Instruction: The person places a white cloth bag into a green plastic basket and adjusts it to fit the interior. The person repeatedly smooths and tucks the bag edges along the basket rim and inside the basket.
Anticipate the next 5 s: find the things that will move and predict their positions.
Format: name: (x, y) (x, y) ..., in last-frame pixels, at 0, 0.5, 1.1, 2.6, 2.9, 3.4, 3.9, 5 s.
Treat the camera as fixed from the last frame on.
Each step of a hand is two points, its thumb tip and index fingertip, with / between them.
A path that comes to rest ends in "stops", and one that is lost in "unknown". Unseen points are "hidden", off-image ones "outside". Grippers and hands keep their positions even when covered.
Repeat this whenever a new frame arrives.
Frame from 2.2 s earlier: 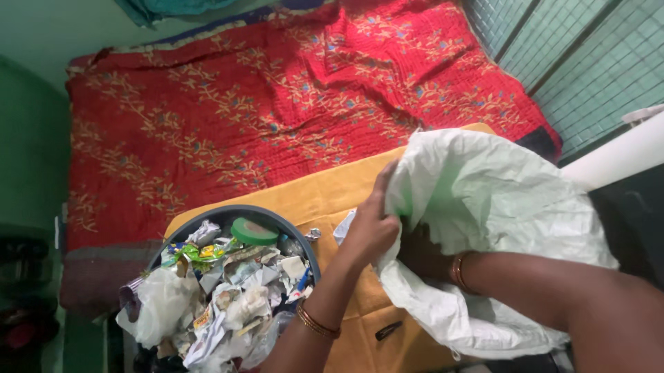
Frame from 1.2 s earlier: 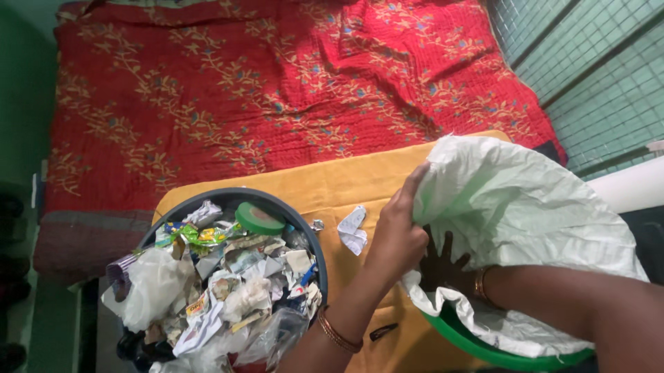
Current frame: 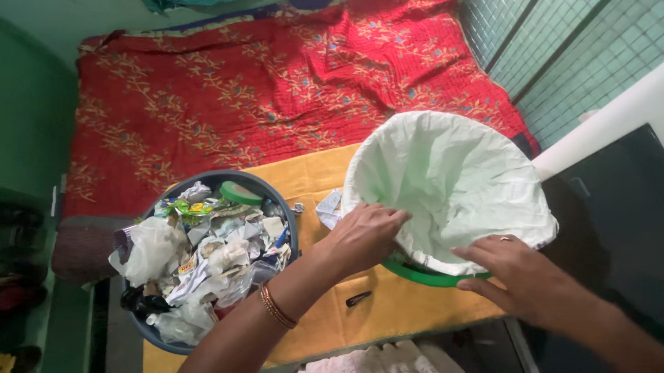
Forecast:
left hand: (392, 243)/(405, 223) (387, 283)/(399, 270) (376, 287)/(382, 270) (375, 173)/(358, 130) (355, 189)/(361, 141) (348, 185)/(352, 135) (347, 185)/(354, 136) (348, 184)/(357, 133)
right hand: (461, 283)/(456, 257) (497, 306)/(495, 295) (483, 288)/(489, 278) (503, 171)/(522, 131) (496, 188)/(517, 151) (396, 227)/(384, 219) (407, 230)/(401, 226) (411, 247)/(404, 239)

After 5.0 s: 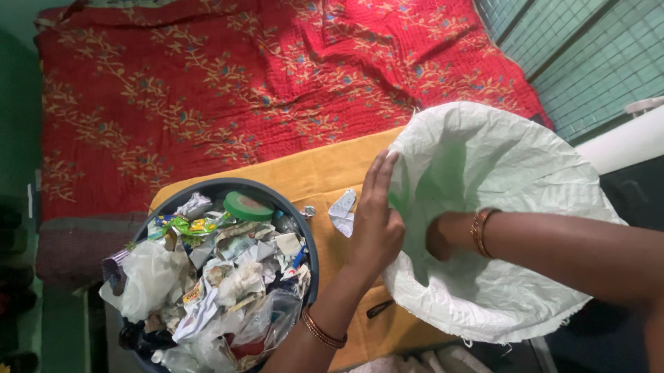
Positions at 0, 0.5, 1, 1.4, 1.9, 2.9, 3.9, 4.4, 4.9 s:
white cloth bag: (498, 207) (499, 210) (506, 211) (507, 206) (505, 209) (509, 239) (523, 255) (518, 243) (485, 221)
left hand: (385, 214)/(394, 153) (388, 215)/(397, 156) (395, 217)/(405, 156) (395, 216)/(403, 156) (405, 196)/(407, 149) (437, 162)/(419, 141) (481, 156)/(491, 138) (451, 150)/(445, 135) (437, 130)/(431, 117)
right hand: (434, 252)/(425, 242) (460, 258)/(448, 252) (405, 228)/(401, 224) (438, 231)/(439, 227) (439, 233)/(437, 233) (543, 159)/(558, 147) (513, 158)/(511, 135) (573, 177)/(594, 160) (512, 151)/(517, 110)

